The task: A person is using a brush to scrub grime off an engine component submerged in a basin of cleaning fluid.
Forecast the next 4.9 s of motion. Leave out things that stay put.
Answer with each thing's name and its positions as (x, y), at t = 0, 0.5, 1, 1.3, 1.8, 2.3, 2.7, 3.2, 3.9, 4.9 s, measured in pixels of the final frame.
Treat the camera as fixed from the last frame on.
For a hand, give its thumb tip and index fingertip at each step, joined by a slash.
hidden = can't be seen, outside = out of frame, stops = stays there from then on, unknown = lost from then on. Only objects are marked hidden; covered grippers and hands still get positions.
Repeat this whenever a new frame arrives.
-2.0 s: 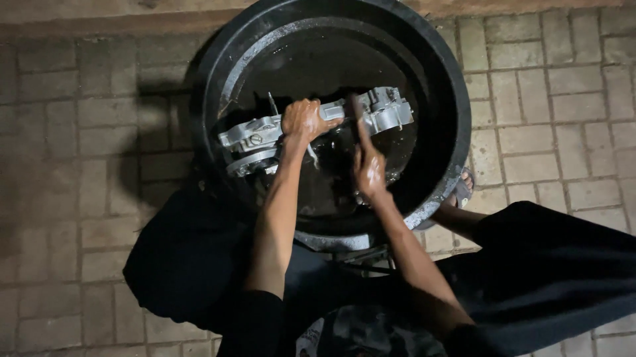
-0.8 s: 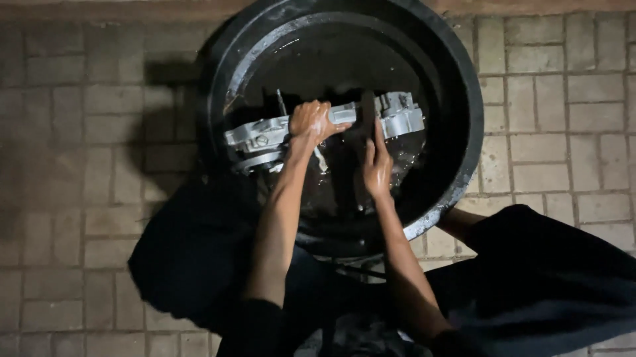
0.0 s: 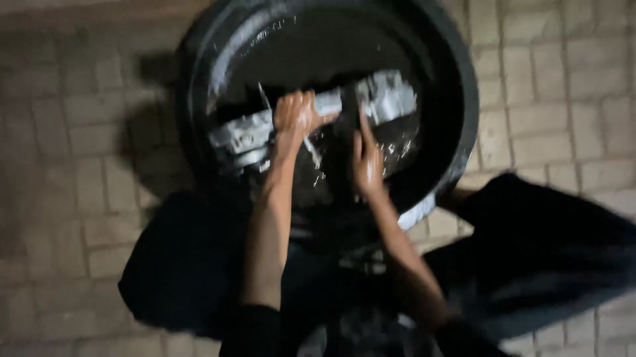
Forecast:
dark wooden scrub brush: (361, 119) (360, 100) (361, 121) (360, 100) (401, 136) (397, 105) (379, 100) (378, 117) (374, 102) (363, 122)
right hand: (356, 137)/(359, 109) (354, 118)/(357, 91) (358, 127)/(361, 101) (355, 117)/(357, 91) (394, 152)/(405, 133) (391, 133)/(403, 105) (375, 125)/(371, 89) (378, 145)/(370, 101) (378, 133)/(369, 95) (365, 160)/(357, 115)

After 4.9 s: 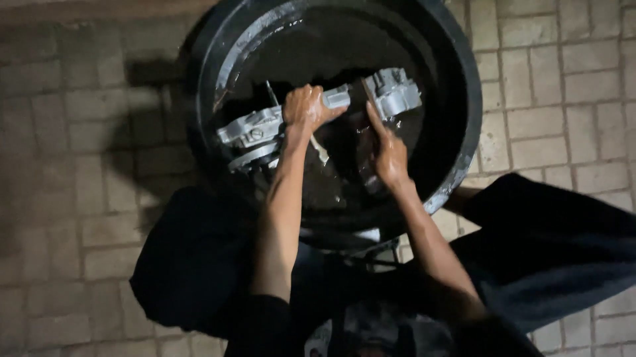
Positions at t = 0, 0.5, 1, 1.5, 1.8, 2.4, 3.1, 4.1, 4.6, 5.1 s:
dark wooden scrub brush: (370, 114) (366, 107) (367, 105) (375, 104) (376, 92) (368, 103) (367, 123) (363, 87) (367, 102) (370, 117)
right hand: (371, 153)/(364, 106) (362, 132)/(361, 97) (364, 121)/(362, 89) (370, 121)/(371, 88) (368, 111)/(367, 79) (364, 122)/(364, 91) (365, 149)/(367, 120) (356, 108)/(357, 76) (365, 120)/(368, 89) (364, 129)/(370, 97)

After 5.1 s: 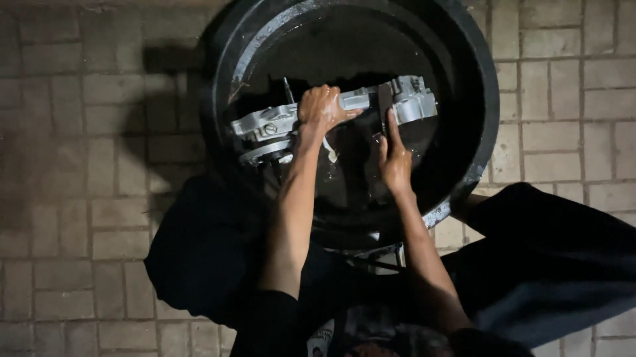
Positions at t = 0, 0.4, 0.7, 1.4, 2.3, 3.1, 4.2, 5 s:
dark wooden scrub brush: (387, 119) (386, 113) (386, 86) (386, 142) (395, 101) (401, 161) (357, 178) (419, 177)
right hand: (380, 130)/(388, 98) (380, 127)/(389, 97) (382, 110)/(391, 79) (383, 159)/(392, 130) (391, 117)/(394, 88) (394, 170)/(413, 146) (362, 191)/(365, 190) (413, 191)/(421, 189)

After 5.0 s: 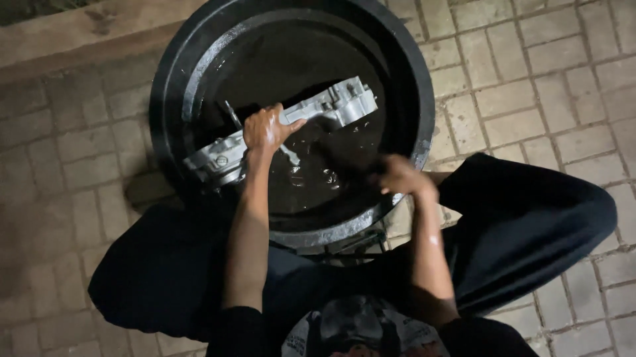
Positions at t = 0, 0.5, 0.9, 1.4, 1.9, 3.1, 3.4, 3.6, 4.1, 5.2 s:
dark wooden scrub brush: (376, 171) (383, 89) (367, 86) (369, 94) (361, 73) (389, 118) (399, 115) (371, 95) (383, 120) (367, 86)
right hand: (371, 186)/(381, 182) (377, 101)/(381, 74) (372, 94)/(365, 64) (371, 99)/(366, 71) (364, 85)/(357, 58) (394, 124)/(391, 101) (396, 125)/(397, 97) (372, 110)/(368, 80) (385, 130)/(383, 105) (366, 109)/(366, 76)

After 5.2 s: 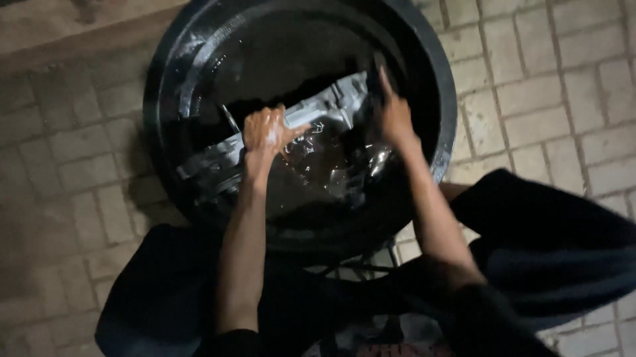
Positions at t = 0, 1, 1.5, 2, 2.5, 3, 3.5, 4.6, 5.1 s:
dark wooden scrub brush: (381, 87) (418, 140) (388, 96) (383, 121) (366, 140) (386, 87) (390, 82) (394, 88) (394, 90)
right hand: (378, 111)/(380, 75) (412, 155)/(421, 123) (385, 125)/(386, 91) (378, 132)/(381, 98) (368, 164)/(367, 131) (391, 109)/(386, 73) (405, 101)/(389, 72) (414, 105)/(417, 105) (405, 115)/(402, 107)

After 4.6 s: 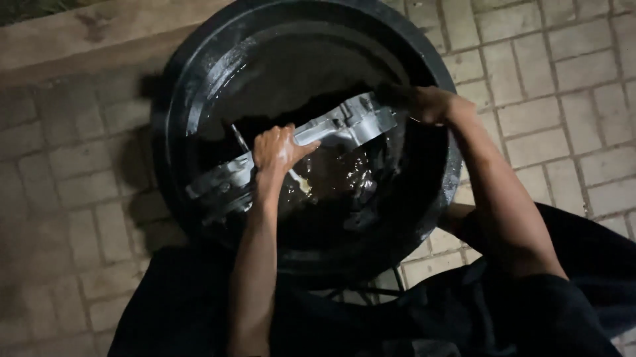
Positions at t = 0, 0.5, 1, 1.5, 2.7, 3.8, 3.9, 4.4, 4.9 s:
dark wooden scrub brush: (401, 97) (402, 100) (393, 94) (395, 88) (438, 110) (397, 99) (394, 92) (400, 92) (461, 146)
right hand: (423, 114)/(425, 114) (414, 125)/(410, 116) (400, 114)/(405, 115) (401, 115)/(400, 85) (442, 124)/(449, 108) (411, 126)/(407, 111) (399, 101)/(389, 72) (401, 111)/(396, 78) (452, 154)/(468, 123)

